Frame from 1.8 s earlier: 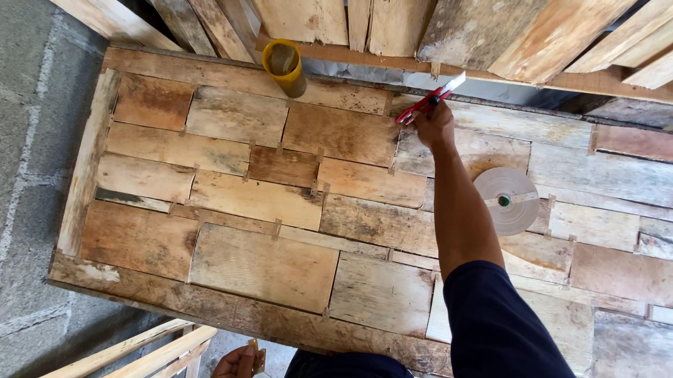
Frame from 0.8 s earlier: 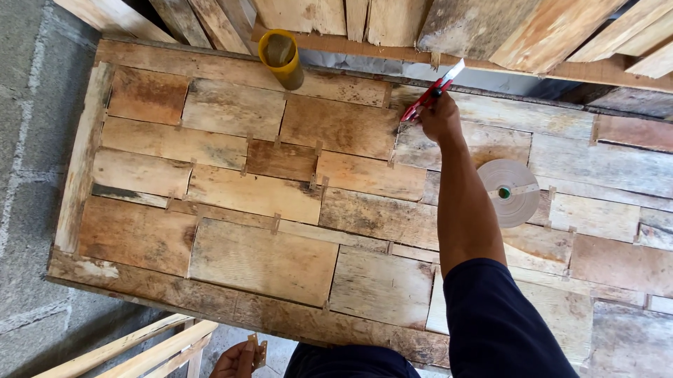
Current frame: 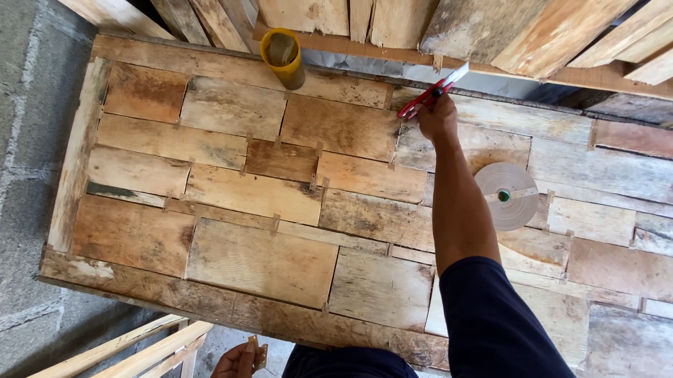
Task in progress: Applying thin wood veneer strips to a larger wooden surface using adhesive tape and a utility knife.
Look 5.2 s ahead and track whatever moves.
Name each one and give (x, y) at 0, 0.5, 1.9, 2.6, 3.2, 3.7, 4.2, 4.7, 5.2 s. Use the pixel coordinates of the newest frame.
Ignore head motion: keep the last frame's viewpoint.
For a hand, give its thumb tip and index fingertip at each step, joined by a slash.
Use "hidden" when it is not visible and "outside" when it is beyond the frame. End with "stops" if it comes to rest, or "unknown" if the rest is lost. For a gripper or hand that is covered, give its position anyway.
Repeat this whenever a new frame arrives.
red utility knife: (432, 92) (436, 94) (419, 93) (414, 92) (426, 79) (444, 91) (446, 91) (441, 93) (422, 127)
right hand: (418, 105)/(427, 100) (420, 105)/(425, 102) (405, 105)/(413, 100) (401, 108)/(411, 102) (410, 86)/(424, 81) (427, 102)/(437, 97) (433, 98)/(442, 91) (427, 106)/(435, 101) (414, 141)/(418, 136)

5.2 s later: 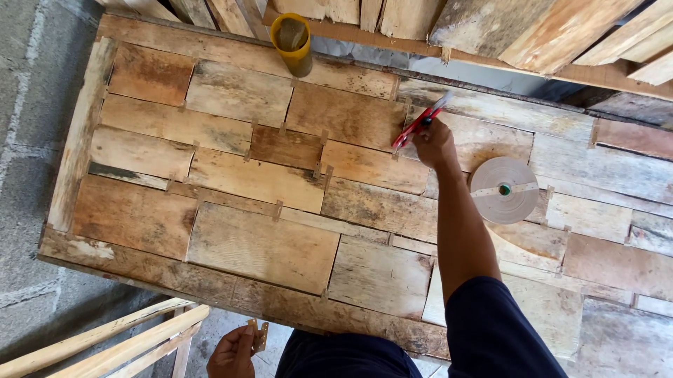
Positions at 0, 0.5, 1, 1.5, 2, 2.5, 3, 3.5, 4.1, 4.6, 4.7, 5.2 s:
red utility knife: (422, 121) (392, 136) (358, 146) (361, 148) (348, 159) (362, 268) (356, 270) stops
strip of brown paper tape: (259, 334) (257, 334) (234, 334) (203, 331) (189, 327) (234, 279) (278, 265) (297, 258) (265, 283) (313, 238) (317, 230) (320, 219)
left hand: (248, 330)/(249, 328) (250, 329)/(251, 326) (226, 329)/(229, 325) (196, 327)/(200, 323) (180, 320)/(183, 317) (230, 276)/(232, 276) (278, 258)/(280, 258) (296, 260)/(297, 261) (273, 237)/(283, 222) (313, 239)/(313, 238) (318, 230)/(318, 229) (322, 216)/(318, 222)
right hand: (412, 135)/(416, 130) (379, 149)/(388, 142) (350, 162)/(356, 157) (345, 161)/(351, 155) (334, 175)/(340, 167) (368, 282)/(368, 273) (354, 271)/(357, 268) (300, 259)/(302, 254) (279, 293)/(278, 290) (315, 237)/(318, 236) (321, 224)/(324, 223) (323, 207)/(326, 204)

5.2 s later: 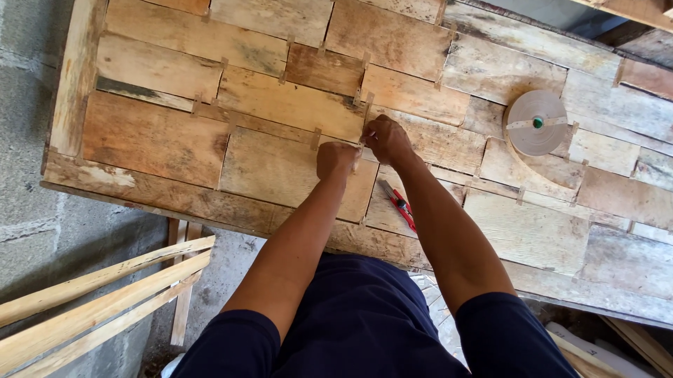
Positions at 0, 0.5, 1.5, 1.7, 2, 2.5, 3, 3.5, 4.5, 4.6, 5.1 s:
red utility knife: (399, 205) (399, 205) (399, 205) (399, 205) (399, 205) (399, 205) (399, 205) (399, 205) (376, 152) stops
strip of brown paper tape: (359, 153) (358, 153) (357, 151) (358, 150) (356, 150) (351, 153) (353, 153) (349, 153) (342, 149) stops
left hand: (360, 151)/(355, 157) (364, 142)/(348, 158) (357, 148)/(346, 156) (356, 145)/(346, 153) (352, 145)/(343, 155) (345, 136)/(347, 150) (344, 147)/(341, 158) (349, 154)/(343, 154) (345, 153)/(332, 146) stops
right hand: (363, 140)/(366, 138) (362, 137)/(365, 134) (365, 132)/(373, 131) (367, 133)/(376, 130) (356, 135)/(375, 135) (356, 143)/(371, 128) (356, 148)/(370, 130) (388, 213)/(399, 198) (388, 159)/(389, 154) (387, 159)/(388, 152) (385, 152)/(386, 148)

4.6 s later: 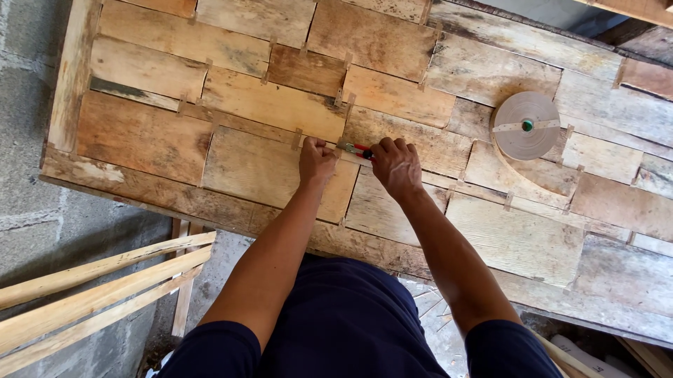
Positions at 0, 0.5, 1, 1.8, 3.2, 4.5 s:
red utility knife: (363, 151) (360, 148) (359, 149) (382, 203) (419, 222) (419, 222)
strip of brown paper tape: (333, 148) (331, 146) (331, 146) (242, 171) (175, 208) (159, 212)
left hand: (336, 153)/(323, 145) (337, 151)/(324, 144) (338, 150)/(324, 145) (234, 165)/(225, 160) (151, 205)/(140, 199) (148, 212)/(133, 206)
right hand: (374, 159)/(375, 152) (372, 152)/(374, 148) (371, 152)/(373, 151) (386, 210)/(387, 194) (330, 134)/(351, 149) (365, 179)/(370, 168)

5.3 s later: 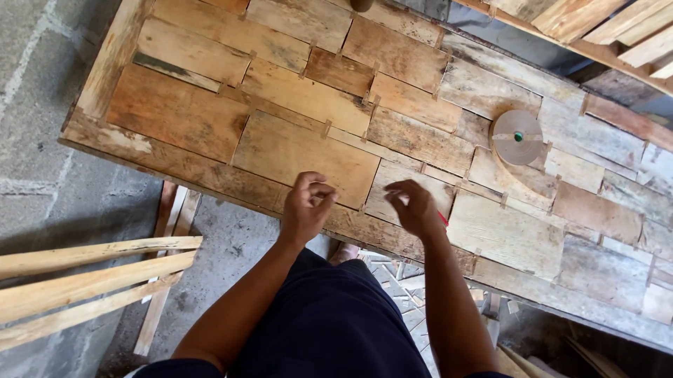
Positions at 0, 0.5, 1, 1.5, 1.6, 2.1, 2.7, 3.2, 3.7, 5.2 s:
strip of brown paper tape: (327, 197) (366, 203) (372, 200) (358, 206) (359, 206) (361, 208) (376, 179) (369, 155) (367, 151) (362, 154)
left hand: (334, 193)/(322, 178) (368, 208)/(362, 191) (369, 198)/(365, 164) (352, 162)/(354, 161) (347, 158)/(350, 162) (329, 158)/(335, 166) (374, 183)/(369, 187) (368, 160)/(367, 171) (365, 152)/(365, 165) (365, 150)/(360, 170)
right hand: (391, 195)/(393, 187) (373, 210)/(372, 202) (377, 199)/(381, 198) (373, 213)/(370, 207) (370, 216)/(369, 208) (368, 216)/(368, 210) (385, 170)/(386, 170) (372, 145)/(370, 145) (368, 145)/(369, 144) (360, 148)/(376, 140)

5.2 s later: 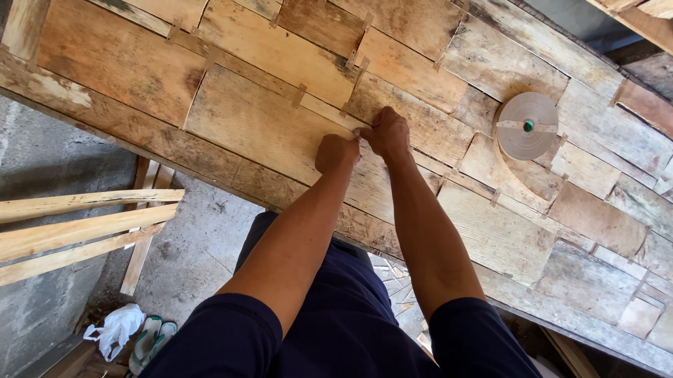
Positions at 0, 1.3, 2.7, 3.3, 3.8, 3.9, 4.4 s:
red utility knife: hidden hidden (408, 196) (383, 156) (380, 154) (382, 156) (398, 178)
strip of brown paper tape: (356, 140) (356, 155) (353, 163) (350, 171) stops
left hand: (360, 135)/(352, 159) (360, 132)/(360, 153) (359, 146)/(360, 150) (357, 148)/(358, 149) (358, 146)/(359, 148) (357, 146)/(358, 148) (352, 144)/(355, 145)
right hand: (355, 132)/(376, 124) (362, 136)/(382, 126) (399, 198)/(407, 190) (385, 159)/(389, 151) (386, 156)/(387, 148) (386, 157)/(389, 150) (395, 169)/(399, 161)

